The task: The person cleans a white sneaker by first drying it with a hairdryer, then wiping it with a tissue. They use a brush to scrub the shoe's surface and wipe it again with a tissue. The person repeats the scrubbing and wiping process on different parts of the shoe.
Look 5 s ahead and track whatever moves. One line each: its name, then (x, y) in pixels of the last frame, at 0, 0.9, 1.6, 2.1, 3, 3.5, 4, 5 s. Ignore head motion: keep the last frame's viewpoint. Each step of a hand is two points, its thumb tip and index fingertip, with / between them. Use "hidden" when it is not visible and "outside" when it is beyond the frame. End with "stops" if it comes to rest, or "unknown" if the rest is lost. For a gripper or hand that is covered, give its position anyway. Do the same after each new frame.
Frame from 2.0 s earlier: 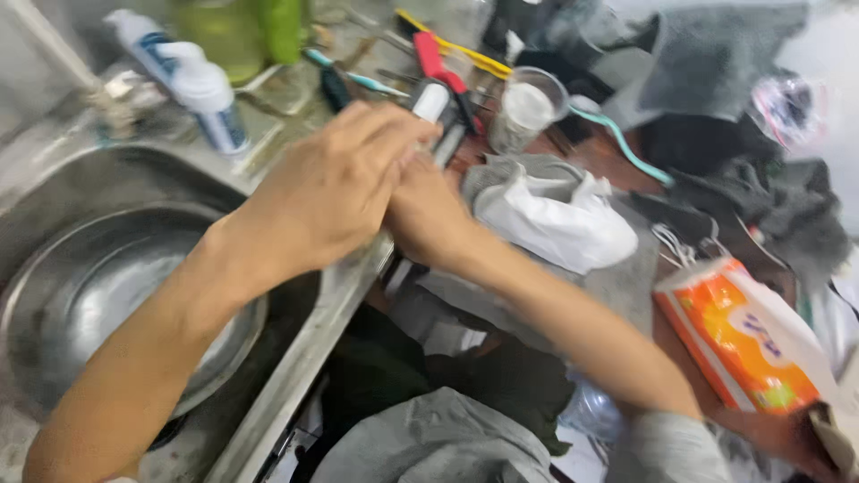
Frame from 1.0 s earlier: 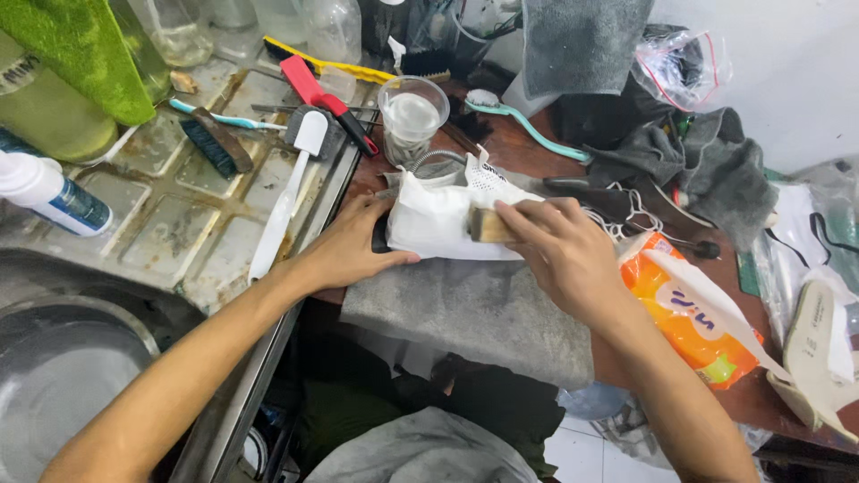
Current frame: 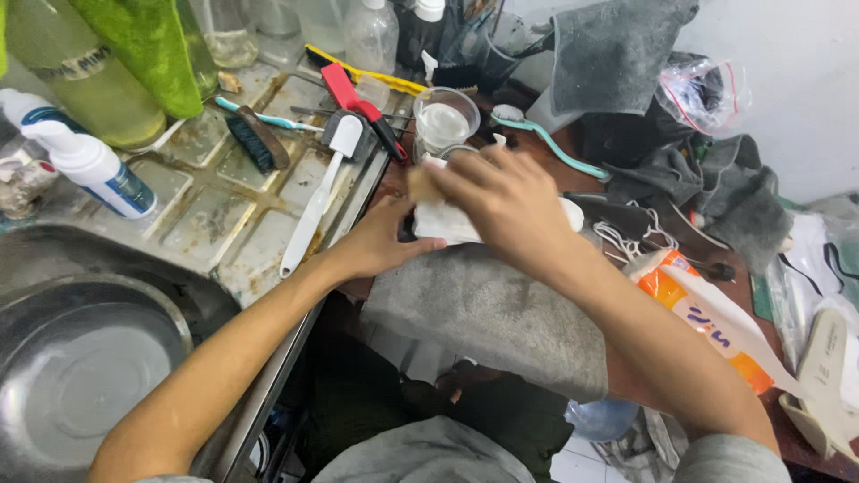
wooden block scrub brush: (429, 182) (496, 139) (569, 158) (529, 203) (437, 174) (468, 125) (472, 116) (480, 221)
white knit sneaker: (463, 215) (494, 204) (504, 199) (492, 200) (492, 211) (488, 208) (488, 208) (495, 194)
right hand: (444, 194)/(431, 170) (515, 163)/(498, 122) (575, 180)/(567, 147) (548, 223)/(540, 186) (444, 199)/(436, 154) (478, 149)/(472, 108) (479, 147)/(482, 91) (486, 243)/(481, 202)

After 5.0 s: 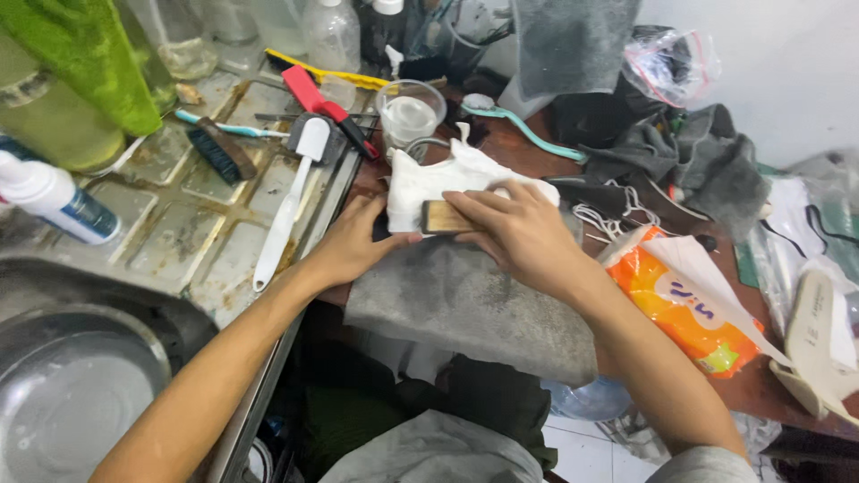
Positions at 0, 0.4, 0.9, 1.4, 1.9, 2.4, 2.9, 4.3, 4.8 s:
wooden block scrub brush: (450, 216) (513, 210) (468, 231) (383, 240) (445, 169) (422, 161) (431, 156) (490, 210) (543, 152)
white knit sneaker: (463, 188) (467, 191) (465, 193) (473, 196) (463, 212) (458, 212) (457, 211) (462, 197) (467, 201)
left hand: (424, 233)/(401, 198) (426, 240)/(402, 207) (422, 239)/(401, 207) (415, 253)/(402, 212) (420, 265)/(401, 218) (420, 260)/(400, 219) (420, 261)/(400, 220) (421, 246)/(399, 215) (425, 248)/(403, 213)
right hand: (458, 238)/(450, 197) (517, 236)/(521, 196) (475, 251)/(478, 215) (400, 246)/(381, 225) (458, 188)/(446, 155) (436, 176)/(425, 145) (452, 179)/(437, 140) (501, 234)/(486, 191) (539, 176)/(554, 127)

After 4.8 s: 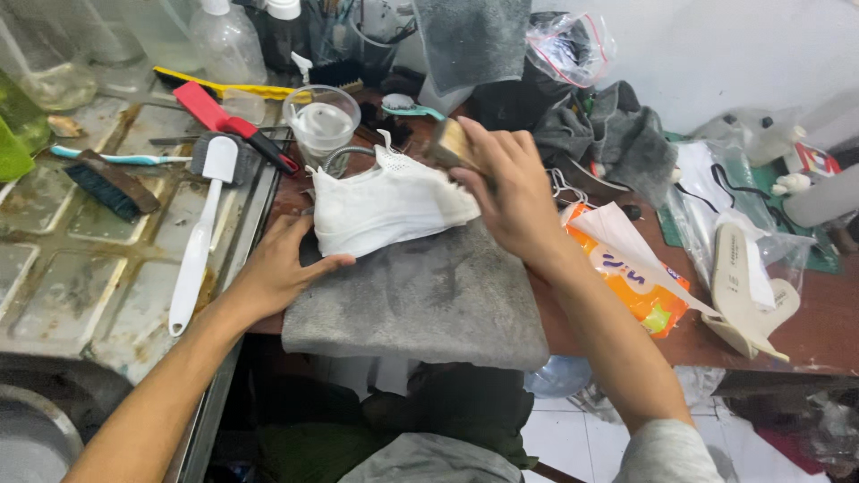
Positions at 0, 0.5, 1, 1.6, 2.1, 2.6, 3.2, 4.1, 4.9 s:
wooden block scrub brush: (455, 145) (426, 152) (390, 241) (289, 228) (330, 137) (437, 156) (407, 148) (520, 251) (548, 270)
white knit sneaker: (392, 204) (390, 205) (392, 195) (397, 193) (391, 211) (392, 201) (386, 205) (404, 216) (417, 223)
white tissue sheet: hidden hidden hidden hidden hidden hidden hidden (619, 245) (626, 263)
left hand: (354, 259)/(328, 226) (352, 259)/(326, 231) (350, 257)/(328, 228) (351, 269)/(335, 238) (346, 264)/(327, 236) (349, 258)/(327, 225) (353, 260)/(330, 223) (350, 274)/(327, 230) (371, 271)/(323, 183)
right hand: (455, 169)/(461, 119) (440, 174)/(436, 134) (417, 256)/(407, 240) (340, 234)/(313, 205) (352, 157)/(347, 123) (451, 178)/(450, 141) (412, 176)/(411, 126) (507, 268)/(541, 236) (623, 262)/(622, 267)

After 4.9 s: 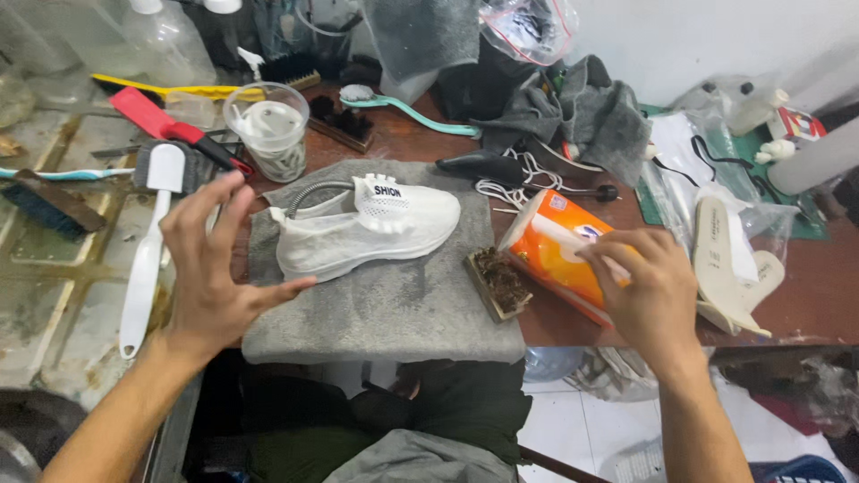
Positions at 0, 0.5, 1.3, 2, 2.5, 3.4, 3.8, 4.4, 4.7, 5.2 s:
white tissue sheet: (591, 250) (523, 297) (425, 250) (415, 350) (426, 295) (394, 315) (385, 306) (357, 258) stops
left hand: (316, 281)/(246, 194) (483, 290)/(490, 223) (368, 212)/(381, 189) (320, 330)/(346, 322) (336, 351)/(383, 303) (357, 288)/(369, 275) (351, 277)/(362, 270) (293, 246)/(296, 243) (285, 243)/(289, 239) (283, 243)/(290, 231)
right hand: (587, 250)/(586, 254) (521, 235)/(519, 239) (467, 277)/(453, 221) (506, 316)/(501, 294) (469, 266)/(486, 258) (485, 281)/(458, 245) (425, 276)/(417, 273) (420, 226)/(413, 220) (421, 218)/(416, 211) (428, 224)/(425, 218)

